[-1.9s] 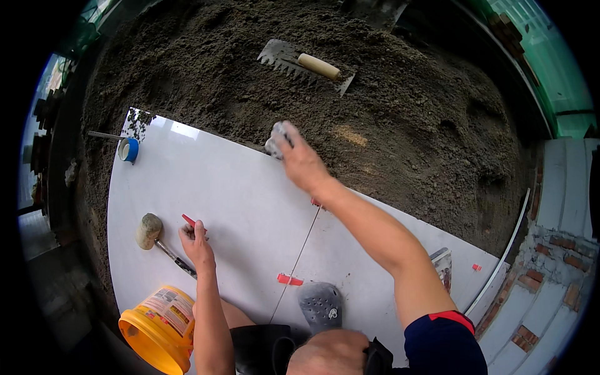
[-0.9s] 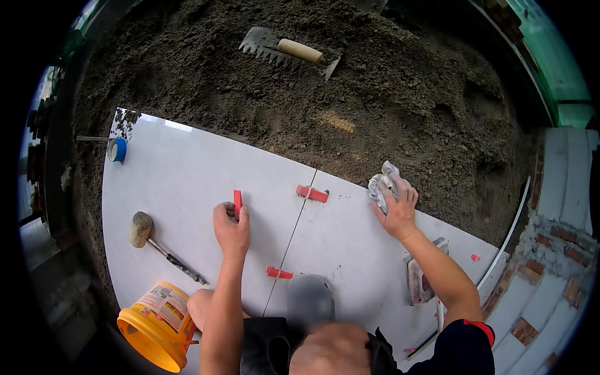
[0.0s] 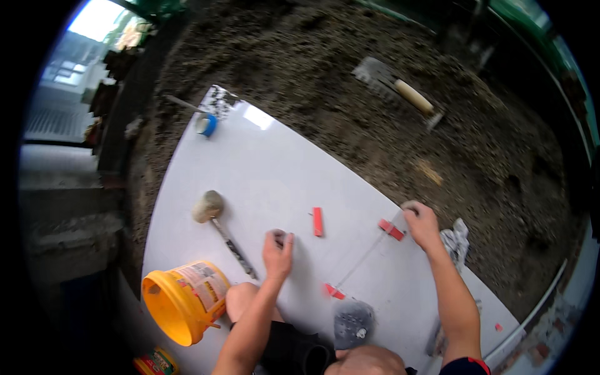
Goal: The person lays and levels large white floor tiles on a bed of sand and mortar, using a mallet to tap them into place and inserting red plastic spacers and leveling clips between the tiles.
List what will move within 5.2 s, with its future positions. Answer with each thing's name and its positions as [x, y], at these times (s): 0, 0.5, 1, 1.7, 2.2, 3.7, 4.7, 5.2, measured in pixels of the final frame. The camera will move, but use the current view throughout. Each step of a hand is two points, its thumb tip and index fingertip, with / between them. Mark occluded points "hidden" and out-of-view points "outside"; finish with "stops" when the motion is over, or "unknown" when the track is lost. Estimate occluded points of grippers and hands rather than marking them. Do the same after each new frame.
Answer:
red leveling wedge: hidden hidden hidden hidden hidden [202, 371] [256, 344] [267, 342]
left hand: [291, 236]/[282, 235] [223, 302]/[220, 303] outside [255, 359]/[237, 353] [254, 348]/[222, 333] [247, 371]/[242, 349] [254, 360]/[244, 363] [253, 359]/[243, 362]
right hand: [407, 212]/[404, 209] [374, 233]/[373, 228] [260, 273]/[258, 267] [295, 254]/[299, 241] [198, 296]/[194, 287] [224, 361]/[225, 354] [282, 329]/[274, 314] [298, 340]/[298, 323]

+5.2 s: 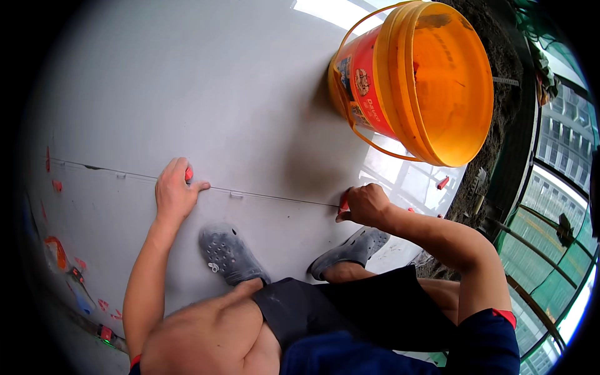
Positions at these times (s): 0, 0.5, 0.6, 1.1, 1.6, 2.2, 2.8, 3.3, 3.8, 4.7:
red leveling wedge: [442, 183] [442, 183] [442, 183] [442, 183] [286, 183] [230, 188] [239, 188] [245, 199] [216, 204] hidden
red leveling wedge: [343, 204] [346, 212] [339, 216] stops
red leveling wedge: [188, 173] [196, 170] [188, 179] [182, 182] [196, 171] [202, 167] [173, 181] [172, 192] [154, 188] [124, 166]
left hand: [206, 185]/[185, 178] [208, 183]/[189, 174] [204, 192]/[183, 183] [196, 199]/[176, 186] [215, 190]/[196, 175] [218, 185]/[203, 168] [200, 181]/[179, 182] [191, 183]/[178, 189] [179, 184]/[177, 173] [109, 208]/[109, 212]
right hand: [339, 223]/[352, 206] [345, 215]/[341, 214] [339, 217]/[338, 219] [434, 187]/[434, 200] [310, 186]/[309, 178] [240, 170]/[237, 172] [254, 204]/[265, 165] [246, 201]/[267, 187] [175, 191]/[167, 179] [137, 174]/[146, 130]

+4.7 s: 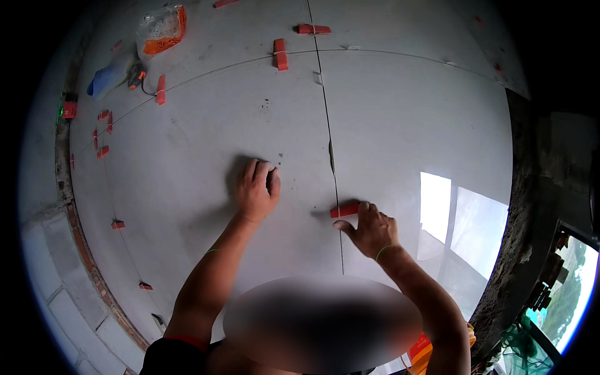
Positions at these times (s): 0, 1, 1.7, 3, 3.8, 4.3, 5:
red leveling wedge: hidden hidden hidden [406, 332] [396, 153] [333, 90] [335, 87]
red leveling wedge: hidden hidden hidden [397, 323] [249, 88] [259, 68] [261, 57]
left hand: [275, 170]/[270, 169] [255, 154]/[245, 135] [285, 258]/[310, 224] [392, 345]/[417, 312] [257, 97]/[251, 77] [261, 74]/[257, 60] [266, 59]/[261, 56]
right hand: [337, 221]/[368, 209] [425, 258]/[420, 263] [410, 322]/[427, 313] [401, 342]/[411, 325] [386, 159]/[393, 151] [345, 97]/[341, 86] [345, 90]/[358, 77]

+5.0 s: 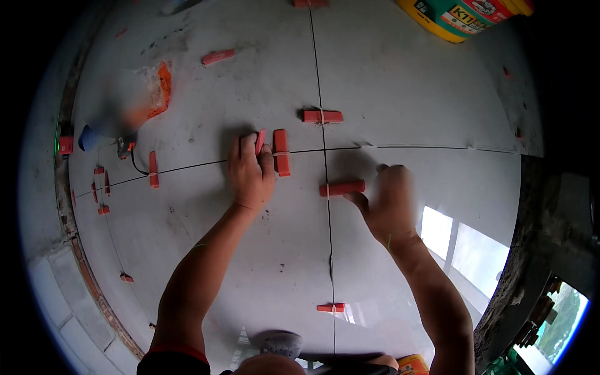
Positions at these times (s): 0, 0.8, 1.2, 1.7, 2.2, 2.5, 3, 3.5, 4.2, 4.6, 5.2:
red leveling wedge: [342, 187] [318, 191] [312, 189] hidden hidden hidden hidden hidden [320, 185] stops
red leveling wedge: [260, 142] [284, 132] [273, 131] [350, 179] [369, 157] [364, 155] [367, 157] [367, 144] [364, 137] stops
red leveling wedge: hidden hidden hidden hidden hidden hidden hidden hidden [410, 239] [468, 193] [467, 156]
left hand: [266, 146]/[260, 138] [289, 136]/[283, 128] [280, 131]/[274, 127] [351, 167]/[351, 173] [359, 149]/[364, 136] [358, 143]/[363, 139] [359, 185]/[369, 136] [362, 177]/[369, 149] [434, 219]/[412, 185] [440, 175]/[440, 136] [437, 144]/[438, 108]
right hand: [353, 193]/[369, 176] [329, 191]/[344, 202] [321, 184]/[330, 191] [348, 206]/[361, 192] [368, 178]/[374, 167] [362, 176]/[365, 168] [361, 175]/[377, 141] [366, 173]/[377, 153] [407, 245]/[418, 224] [464, 205]/[467, 201] [464, 164]/[459, 176]

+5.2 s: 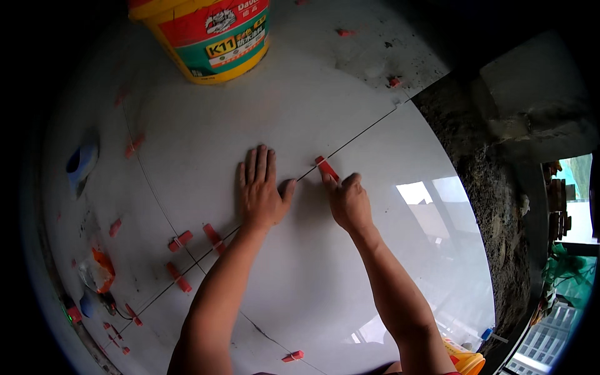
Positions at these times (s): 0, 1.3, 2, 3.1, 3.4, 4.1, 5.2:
red leveling wedge: [326, 169] [323, 154] stops
red leveling wedge: hidden hidden hidden [415, 126] [413, 105] [409, 99] [386, 100]
left hand: [291, 181]/[270, 150] [288, 169]/[273, 142] [267, 170]/[244, 151] [283, 177]/[250, 169] [293, 178]/[256, 170] stops
right hand: [331, 176]/[340, 188] [407, 259]/[397, 266] [442, 343]/[441, 342] [411, 151]/[415, 141] [411, 130]/[412, 123] [404, 123]/[410, 116] [391, 112]/[396, 137]

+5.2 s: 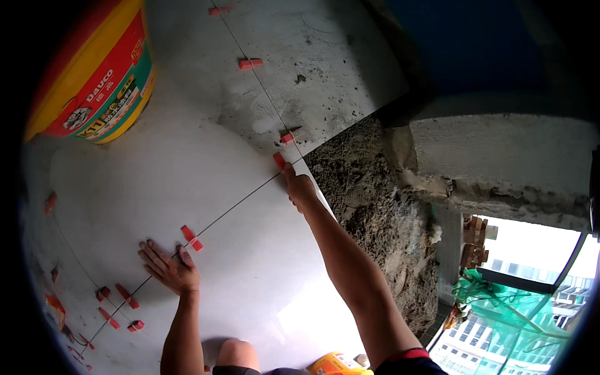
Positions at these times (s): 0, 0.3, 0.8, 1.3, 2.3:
orange bucket of red wedges: [336, 366] [336, 366] [336, 366] [336, 366] outside
red leveling wedge: [280, 162] [298, 163] stops
left hand: [185, 244]/[153, 239] [182, 232]/[150, 228] [206, 244]/[186, 220] [194, 248]/[166, 224] outside
right hand: [290, 164]/[292, 188] [259, 223]/[275, 232] outside outside outside

